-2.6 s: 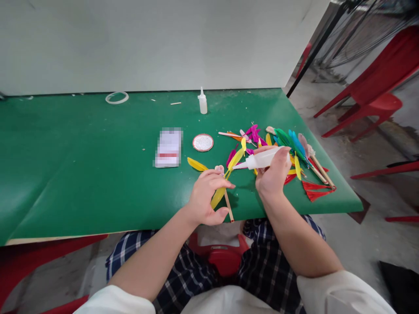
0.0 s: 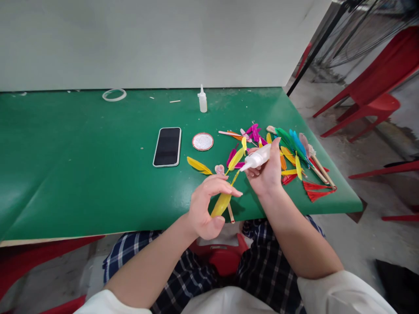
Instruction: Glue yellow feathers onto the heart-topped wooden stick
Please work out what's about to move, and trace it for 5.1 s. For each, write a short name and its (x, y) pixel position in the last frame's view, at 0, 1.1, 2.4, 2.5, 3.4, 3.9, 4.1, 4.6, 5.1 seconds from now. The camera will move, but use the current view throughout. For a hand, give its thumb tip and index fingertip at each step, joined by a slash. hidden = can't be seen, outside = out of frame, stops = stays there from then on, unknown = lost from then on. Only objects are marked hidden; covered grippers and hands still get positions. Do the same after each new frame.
white squeeze glue bottle: (259, 157) (258, 157) (259, 157) (260, 157) (266, 158) (271, 161) (272, 160) (274, 162) (289, 172)
left hand: (226, 224)/(232, 195) (223, 222)/(230, 194) (223, 222)/(230, 194) (222, 221)/(229, 193) (224, 223)/(230, 194) (224, 223)/(231, 195) (223, 220)/(231, 195) (226, 226)/(233, 197) (236, 249)/(239, 211)
right hand: (285, 139)/(253, 155) (281, 138)/(254, 156) (284, 138)/(255, 154) (285, 138)/(255, 155) (294, 140)/(260, 154) (300, 145)/(263, 155) (301, 147)/(262, 155) (301, 153)/(264, 156) (333, 173)/(274, 163)

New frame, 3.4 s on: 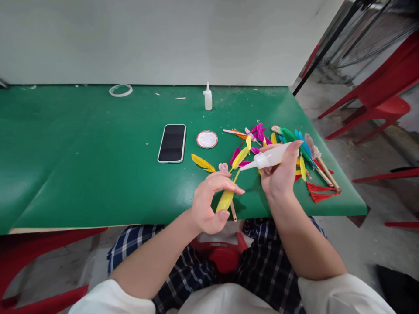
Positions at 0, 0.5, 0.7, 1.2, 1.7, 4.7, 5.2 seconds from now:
white squeeze glue bottle: (272, 157) (278, 159) (278, 159) (281, 161) (297, 170) hidden (358, 204)
left hand: (229, 219)/(236, 191) (229, 219)/(236, 192) (229, 216)/(236, 192) (231, 222)/(238, 194) (241, 244)/(244, 208) (238, 249)/(243, 213) (210, 204)/(227, 189)
right hand: (302, 139)/(266, 152) (308, 144)/(269, 153) (310, 146)/(269, 154) (309, 152)/(270, 154) (343, 172)/(281, 162) unknown

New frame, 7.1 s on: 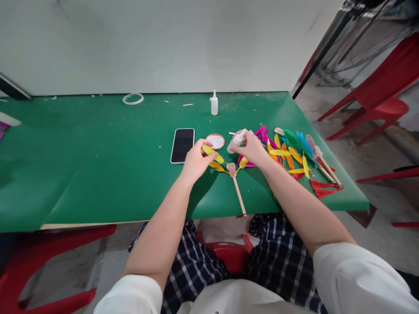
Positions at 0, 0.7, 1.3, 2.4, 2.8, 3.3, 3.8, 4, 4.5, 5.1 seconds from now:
yellow feather: (213, 154) (215, 159) (216, 160) (216, 160) (215, 161) (215, 161) (215, 161) (214, 163) stops
left hand: (218, 155)/(213, 147) (219, 160)/(217, 150) (220, 161)/(217, 151) (215, 156)/(213, 146) (215, 154)/(208, 143) (217, 159)/(212, 145) (221, 160)/(215, 146) (221, 162)/(216, 149) (221, 166)/(218, 157) (218, 160)/(216, 154)
right hand: (231, 148)/(233, 137) (239, 166)/(239, 151) (235, 182)/(233, 170) (236, 181)/(231, 174) (237, 180)/(231, 174) (237, 181)/(231, 173) (234, 184)/(230, 173) (235, 186)/(231, 175) (302, 171)/(298, 168) (285, 188)/(282, 187)

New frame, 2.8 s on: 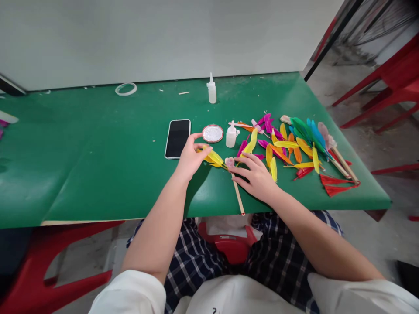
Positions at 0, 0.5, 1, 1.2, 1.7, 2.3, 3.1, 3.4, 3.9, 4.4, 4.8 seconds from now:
yellow feather: (273, 169) (273, 169) (273, 169) (273, 169) (273, 169) (272, 174) (219, 156) (215, 154) (216, 158) stops
left hand: (212, 148)/(204, 135) (214, 153)/(209, 137) (218, 155)/(212, 139) (218, 157)/(213, 142) (218, 161)/(215, 151) (215, 155)/(213, 147) (217, 148)/(215, 151) (209, 147)/(208, 150) (214, 151)/(211, 156) (193, 133)/(201, 133) (210, 148)/(208, 131)
right hand: (235, 177)/(229, 169) (235, 178)/(229, 169) (232, 181)/(228, 169) (233, 183)/(229, 171) (311, 167)/(306, 162) (291, 186)/(287, 184) (229, 165)/(232, 171) (246, 158)/(244, 162) (244, 173)/(231, 171) (241, 175)/(229, 172) (240, 172)/(231, 167)

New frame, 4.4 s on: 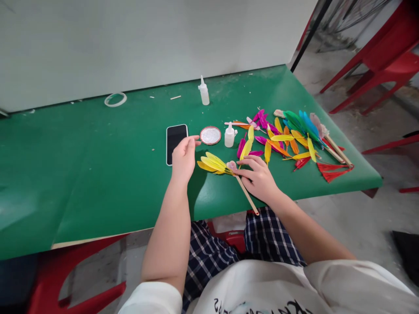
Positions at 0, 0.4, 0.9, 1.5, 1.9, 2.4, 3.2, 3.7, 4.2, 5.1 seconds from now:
yellow feather: (216, 160) (218, 159) (250, 157) stops
left hand: (193, 138)/(199, 137) (211, 151)/(206, 134) (216, 152)/(208, 135) (215, 160)/(212, 145) (215, 160)/(212, 146) (214, 160)/(211, 152) (211, 151)/(209, 147) (219, 164)/(217, 151) stops
right hand: (244, 172)/(232, 172) (243, 170)/(233, 167) (262, 165)/(259, 156) (237, 179)/(231, 175) stops

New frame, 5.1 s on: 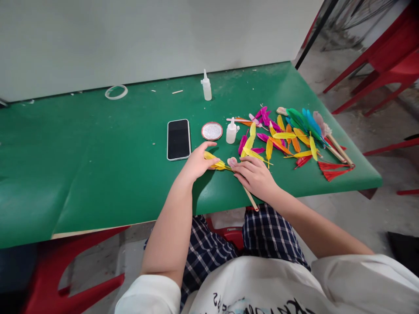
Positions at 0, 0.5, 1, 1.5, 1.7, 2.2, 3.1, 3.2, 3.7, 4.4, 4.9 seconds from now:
left hand: (220, 161)/(218, 146) (221, 161)/(218, 146) (216, 158)/(214, 145) (199, 149)/(196, 139) (200, 145)/(197, 139) (219, 159)/(215, 147) (215, 164)/(210, 147) (216, 166)/(211, 148) (217, 165)/(214, 149) (218, 163)/(210, 144) (215, 175)/(215, 152)

